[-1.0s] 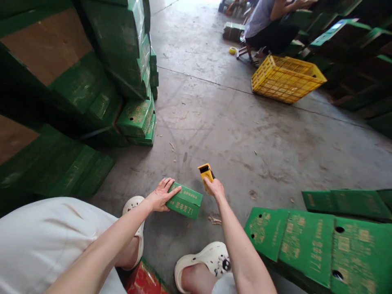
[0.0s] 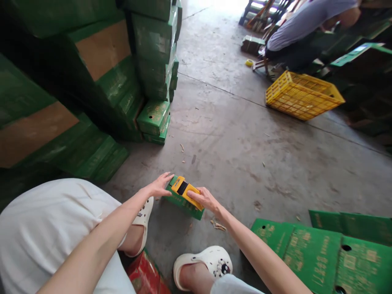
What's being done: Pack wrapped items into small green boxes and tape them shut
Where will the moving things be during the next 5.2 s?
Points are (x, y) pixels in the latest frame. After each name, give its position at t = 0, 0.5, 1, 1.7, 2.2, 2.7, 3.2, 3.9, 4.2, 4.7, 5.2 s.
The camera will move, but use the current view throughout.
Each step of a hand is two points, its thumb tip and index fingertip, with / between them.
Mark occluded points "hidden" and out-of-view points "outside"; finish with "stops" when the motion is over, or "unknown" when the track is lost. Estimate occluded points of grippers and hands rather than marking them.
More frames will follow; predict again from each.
yellow tape dispenser: (187, 193) (186, 193) (184, 194) (184, 195) (184, 194) (184, 194) (186, 195) (210, 210) (210, 212) (211, 215) (225, 229)
left hand: (173, 193)/(174, 176) (178, 181)/(175, 183) (175, 179)/(171, 181) (160, 174)/(160, 175) (168, 180)/(169, 182) (167, 188)/(172, 172) (168, 204)/(182, 179) (168, 205)/(181, 180) (167, 204)/(181, 181) (186, 219)/(198, 192) (187, 221)/(201, 195)
right hand: (187, 192)/(190, 200) (185, 192)/(191, 200) (183, 192)/(187, 200) (183, 193)/(193, 201) (183, 192)/(192, 200) (183, 192)/(191, 201) (182, 192)/(191, 201) (204, 207)/(216, 219) (204, 209)/(214, 220) (204, 214)/(215, 223) (219, 227)/(231, 238)

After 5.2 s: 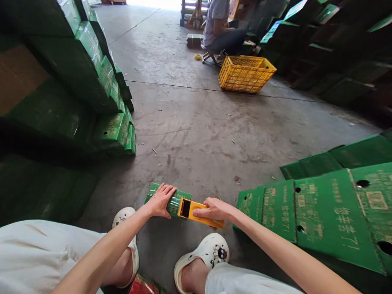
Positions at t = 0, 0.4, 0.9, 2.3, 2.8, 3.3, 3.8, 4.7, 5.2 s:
small green cardboard box: (168, 200) (169, 199) (167, 200) (168, 201) (174, 200) (164, 211) stops
yellow tape dispenser: (199, 212) (196, 208) (197, 209) (202, 209) (216, 197) (188, 215) (189, 220) (199, 222) (191, 217)
left hand: (171, 219)/(179, 189) (170, 219)/(178, 188) (178, 219)/(183, 190) (179, 218)/(184, 191) (164, 215)/(168, 188) (168, 187)/(172, 197) (173, 200)/(173, 203) (163, 195)/(162, 199) (151, 187)/(153, 190)
right hand: (193, 213)/(208, 218) (190, 208)/(204, 214) (190, 209)/(203, 216) (197, 208)/(202, 208) (209, 196)/(221, 200) (184, 209)/(198, 220) (185, 215)/(197, 227) (194, 220)/(210, 230) (185, 215)/(197, 224)

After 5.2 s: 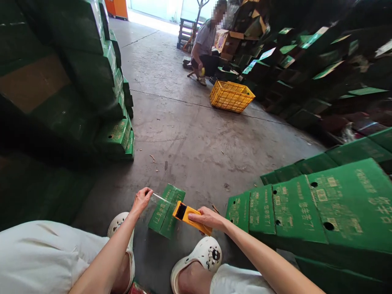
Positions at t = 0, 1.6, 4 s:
small green cardboard box: (167, 211) (174, 207) (174, 203)
yellow tape dispenser: (192, 218) (192, 218) (184, 213)
left hand: (152, 191)/(153, 194) (171, 228)/(167, 201) (169, 226)/(165, 199)
right hand: (187, 215)/(196, 224) (190, 217)/(199, 221) (180, 208)/(184, 216)

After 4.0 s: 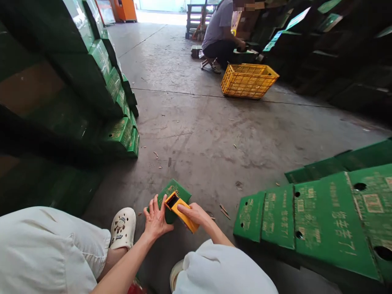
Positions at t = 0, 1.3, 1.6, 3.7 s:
small green cardboard box: (173, 201) (174, 201) (173, 200) (171, 186)
yellow tape dispenser: (182, 212) (203, 241) hidden hidden
left hand: (169, 224)/(165, 196) (170, 224)/(169, 195) (168, 222)/(168, 192) (173, 204)/(176, 186)
right hand: (177, 206)/(182, 215) (205, 243)/(212, 253) unknown

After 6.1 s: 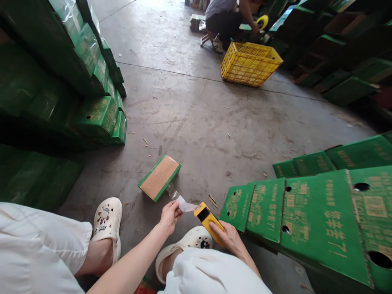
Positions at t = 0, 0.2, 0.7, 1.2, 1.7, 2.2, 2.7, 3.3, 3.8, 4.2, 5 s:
yellow tape dispenser: (210, 224) (218, 235) (222, 230) (196, 207) (204, 223) (203, 225) (199, 225) (210, 228) (230, 232) (220, 231) (207, 228)
empty tape roll core: hidden hidden (216, 244) (186, 217) (193, 235) (193, 237) hidden hidden hidden hidden hidden
left hand: (180, 199)/(177, 201) (180, 198)/(178, 201) (188, 202)/(187, 203) (192, 218)/(188, 224) (187, 229)/(190, 230) (186, 238)/(196, 227) (171, 212)/(169, 195) (158, 191)/(156, 168) (159, 193)/(157, 169) (159, 195)/(162, 171) (165, 195)/(170, 182)
right hand: (212, 223)/(218, 233) (218, 234)/(222, 246) (227, 232)/(221, 245) (202, 204)/(194, 218) (198, 228)/(202, 219) (196, 230)/(199, 219) (196, 233)/(202, 225) (220, 239)/(216, 224) (238, 253)/(237, 234) unknown

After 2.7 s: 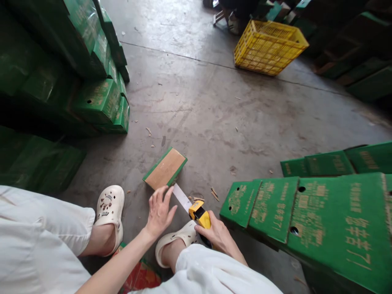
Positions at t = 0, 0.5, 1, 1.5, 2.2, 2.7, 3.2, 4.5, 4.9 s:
yellow tape dispenser: (201, 219) (213, 223) (234, 230) (223, 227) (209, 223) (209, 212) (205, 212) (196, 212) (190, 203)
empty tape roll core: hidden hidden hidden hidden hidden (199, 227) (188, 225) (167, 220) (167, 220)
left hand: (174, 204)/(173, 187) (162, 182)/(160, 160) (162, 185)/(161, 161) (162, 186)/(166, 163) (169, 188)/(174, 175) (196, 218)/(194, 210) (188, 217)/(190, 212) (190, 217)/(193, 220) (190, 222)/(191, 229)
right hand: (198, 226)/(205, 219) (222, 234)/(219, 219) (241, 251)/(241, 232) unknown

